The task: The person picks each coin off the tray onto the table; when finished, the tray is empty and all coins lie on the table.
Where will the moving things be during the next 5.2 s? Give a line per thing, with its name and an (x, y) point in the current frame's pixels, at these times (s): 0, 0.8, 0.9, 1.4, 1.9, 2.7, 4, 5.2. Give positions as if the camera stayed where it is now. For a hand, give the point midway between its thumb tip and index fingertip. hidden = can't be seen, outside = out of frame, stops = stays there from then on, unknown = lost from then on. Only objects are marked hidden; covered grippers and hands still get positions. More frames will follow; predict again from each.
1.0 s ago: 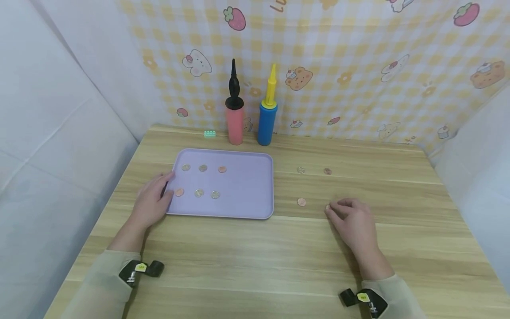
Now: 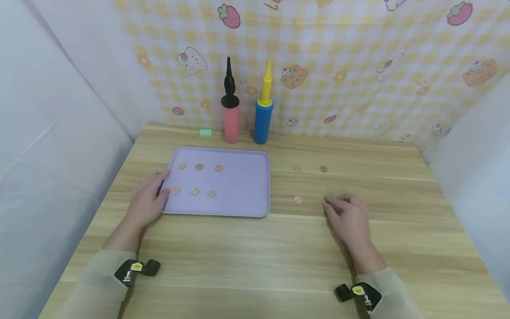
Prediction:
right hand: (324, 203) (305, 189) (296, 188) (259, 190) (239, 193) (204, 192) stops

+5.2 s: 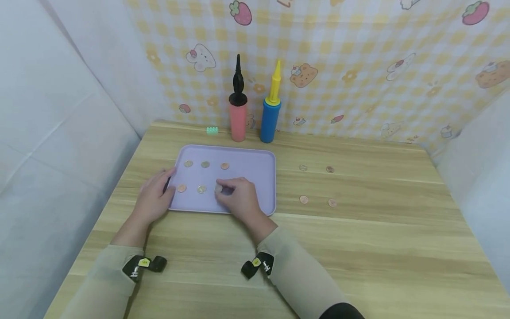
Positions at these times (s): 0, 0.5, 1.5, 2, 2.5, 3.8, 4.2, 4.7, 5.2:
silver coin: (218, 189) (220, 185) (217, 190) (224, 192) (248, 197) (334, 202) (357, 204) (362, 207) (362, 207)
right hand: (213, 188) (216, 184) (210, 191) (219, 192) (242, 198) (330, 203) (354, 205) (362, 207) (362, 207)

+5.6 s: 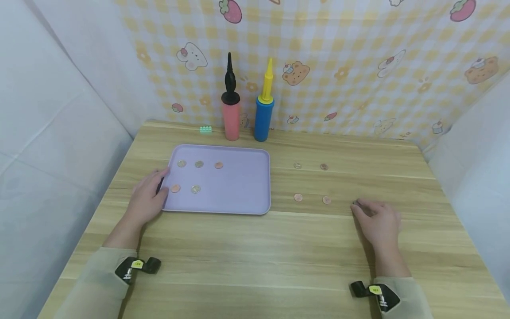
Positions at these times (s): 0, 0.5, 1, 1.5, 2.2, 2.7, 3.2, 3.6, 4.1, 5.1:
right hand: (356, 204) (356, 203) (350, 199) (319, 197) (274, 183) (265, 176) (250, 169) (234, 167) (207, 168) (213, 168)

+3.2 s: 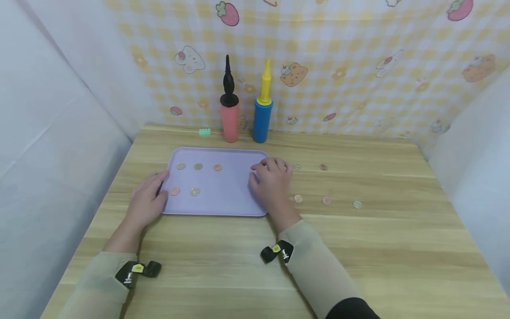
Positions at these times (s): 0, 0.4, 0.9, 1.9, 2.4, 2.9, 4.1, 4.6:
copper coin: (218, 167) (218, 167) hidden hidden hidden (214, 171) (220, 167) (235, 168)
right hand: (250, 170) (233, 169) (207, 170) (213, 170) (207, 172) (208, 168) (214, 167) (230, 168)

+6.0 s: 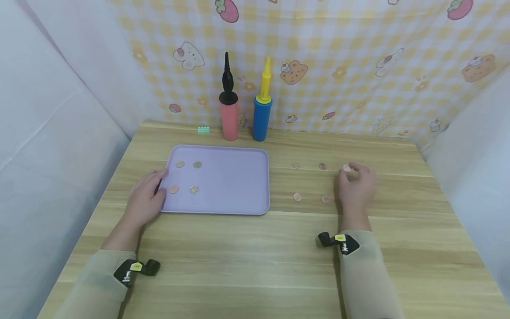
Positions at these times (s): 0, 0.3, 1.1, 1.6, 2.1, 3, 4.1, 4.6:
right hand: (345, 166) (352, 168) (347, 168) (348, 167) (352, 164) (303, 165) (218, 191) (186, 193)

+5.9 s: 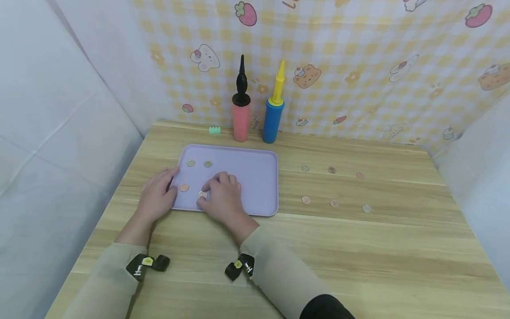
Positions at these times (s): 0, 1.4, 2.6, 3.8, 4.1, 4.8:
pale gold coin: (203, 194) (201, 194) hidden (207, 190) (212, 189) (246, 185)
right hand: (198, 196) (192, 195) (198, 193) (199, 193) (205, 190) (240, 186)

